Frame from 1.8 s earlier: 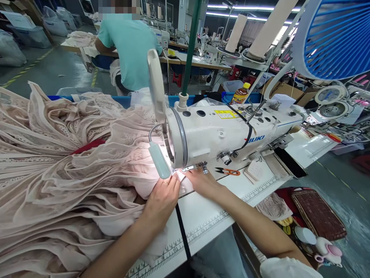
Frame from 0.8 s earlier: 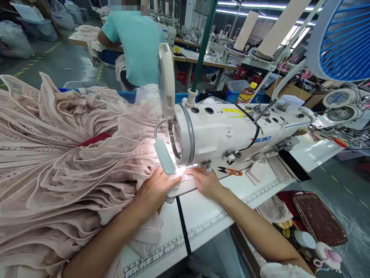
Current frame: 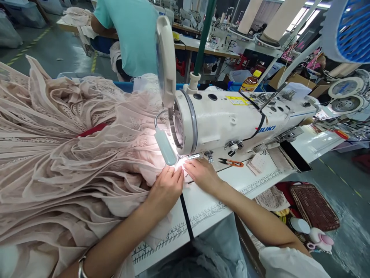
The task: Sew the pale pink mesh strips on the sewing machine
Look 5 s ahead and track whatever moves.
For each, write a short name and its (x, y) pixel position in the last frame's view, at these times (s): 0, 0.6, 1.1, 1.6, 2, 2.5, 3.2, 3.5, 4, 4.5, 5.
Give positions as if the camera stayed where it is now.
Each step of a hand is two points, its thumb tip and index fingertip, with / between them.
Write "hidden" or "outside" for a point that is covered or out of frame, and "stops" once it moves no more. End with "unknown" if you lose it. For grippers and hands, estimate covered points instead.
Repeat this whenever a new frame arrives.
left hand: (177, 176)/(184, 173) (182, 179)/(188, 169) (180, 179)/(189, 168) (180, 176)/(186, 166) (180, 174)/(186, 165) (170, 172)/(178, 170) (178, 167)/(179, 171) (176, 173)/(180, 173) (175, 174)/(180, 175) (175, 173)/(179, 175) (172, 174)/(181, 172)
right hand: (186, 169)/(184, 169) (192, 167)/(183, 163) (193, 166)/(181, 163) (192, 165)/(183, 166) (195, 165)/(185, 166) (195, 168)/(182, 168) (199, 167)/(185, 165) (197, 167)/(186, 171) (198, 167)/(186, 171) (198, 168)/(186, 172) (193, 172)/(184, 177)

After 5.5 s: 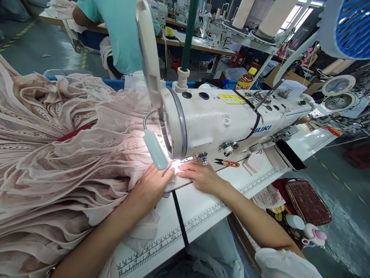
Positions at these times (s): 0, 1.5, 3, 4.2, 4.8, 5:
left hand: (162, 176)/(174, 173) (156, 177)/(161, 178) (158, 178)/(165, 185) (155, 178)/(166, 169) (172, 194)/(184, 182) (161, 179)/(170, 168)
right hand: (191, 172)/(177, 175) (191, 167)/(183, 163) (187, 168)/(179, 165) (193, 165)/(183, 163) (253, 164)/(252, 165) (252, 164)/(251, 164)

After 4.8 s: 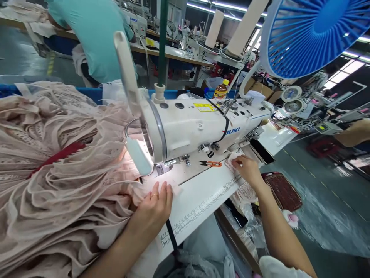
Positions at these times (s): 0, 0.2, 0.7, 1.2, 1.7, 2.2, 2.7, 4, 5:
pale pink mesh strip: (157, 185) (150, 178) (144, 185) (142, 181) (142, 182) (143, 183) (144, 182) (147, 179) (148, 178)
small pale pink fabric tab: (234, 161) (234, 161) (233, 161) (234, 159) (171, 181) (168, 177) stops
left hand: (159, 199)/(171, 186) (146, 186)/(155, 174) (158, 193)/(165, 182) (150, 190)/(161, 177) (150, 191)/(163, 179) (158, 195)/(169, 181) (159, 190)/(166, 180) (159, 184)/(166, 174) (155, 183)/(163, 175)
right hand: (233, 162)/(232, 164) (232, 162)/(232, 162) (234, 161)/(232, 164) (234, 160)/(233, 163) (177, 175)/(177, 180) (169, 170)/(169, 176) (168, 176)/(163, 178) (175, 171)/(162, 172) (175, 171)/(167, 173)

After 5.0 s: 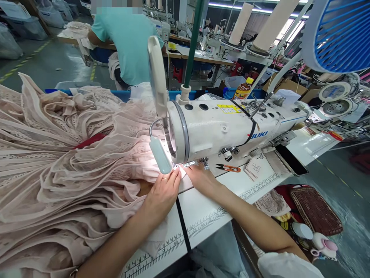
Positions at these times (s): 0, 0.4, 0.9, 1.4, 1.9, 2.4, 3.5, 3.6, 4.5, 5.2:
pale pink mesh strip: (165, 176) (168, 179) (169, 179) (170, 180) (170, 180) (170, 180) (172, 181) (172, 180) (176, 179) (177, 180)
left hand: (172, 182)/(179, 174) (167, 179)/(174, 176) (172, 180)/(180, 176) (173, 181)/(176, 185) (169, 183)/(176, 183) (164, 183)/(177, 180) (174, 175)/(175, 170) (174, 175)/(174, 171) (173, 170)/(175, 172) (173, 171)/(175, 171)
right hand: (191, 172)/(183, 173) (192, 176)/(179, 174) (196, 172)/(182, 173) (193, 174)/(183, 179) (190, 180)/(181, 185) (191, 178)/(179, 181) (192, 175)/(178, 170) stops

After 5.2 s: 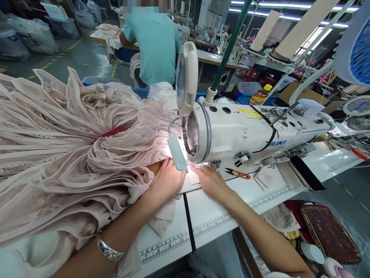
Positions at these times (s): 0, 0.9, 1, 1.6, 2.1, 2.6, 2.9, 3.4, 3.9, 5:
pale pink mesh strip: (186, 178) (185, 177) (186, 176) (178, 184) hidden hidden hidden hidden hidden hidden
pale pink mesh strip: hidden hidden hidden hidden (169, 213) (179, 182) (170, 179) (172, 176) (172, 176) (173, 179)
small pale pink fabric tab: (193, 176) (191, 174) (191, 174) (184, 183) hidden hidden hidden hidden hidden hidden
small pale pink fabric tab: hidden hidden hidden hidden hidden (268, 178) (261, 179) (250, 181) (194, 178) (194, 177)
left hand: (184, 170)/(185, 169) (183, 170)/(182, 169) (183, 171)/(181, 168) (172, 197)/(179, 193) (157, 223)/(146, 220) (187, 210)/(193, 201) (173, 195)/(179, 183) (181, 187)/(189, 175) (181, 187)/(189, 177) (187, 189)/(193, 177)
right hand: (202, 175)/(189, 168) (201, 174)/(189, 168) (200, 174)/(189, 169) (186, 182)/(181, 178) (181, 218)/(192, 215) (198, 183)/(198, 178) (247, 175)/(248, 176) (257, 169)/(254, 171) (199, 177)/(197, 176) (195, 171)/(194, 174)

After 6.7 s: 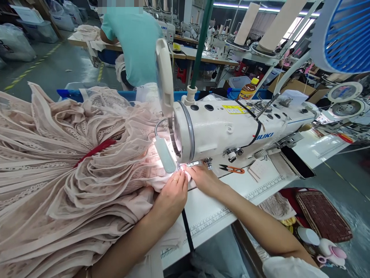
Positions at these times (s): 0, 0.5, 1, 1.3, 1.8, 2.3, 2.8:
left hand: (182, 185)/(187, 174) (181, 183)/(187, 173) (179, 183)/(186, 171) (180, 182)/(185, 172) (172, 176)/(178, 175) (173, 180)/(183, 178) (177, 181)/(179, 185)

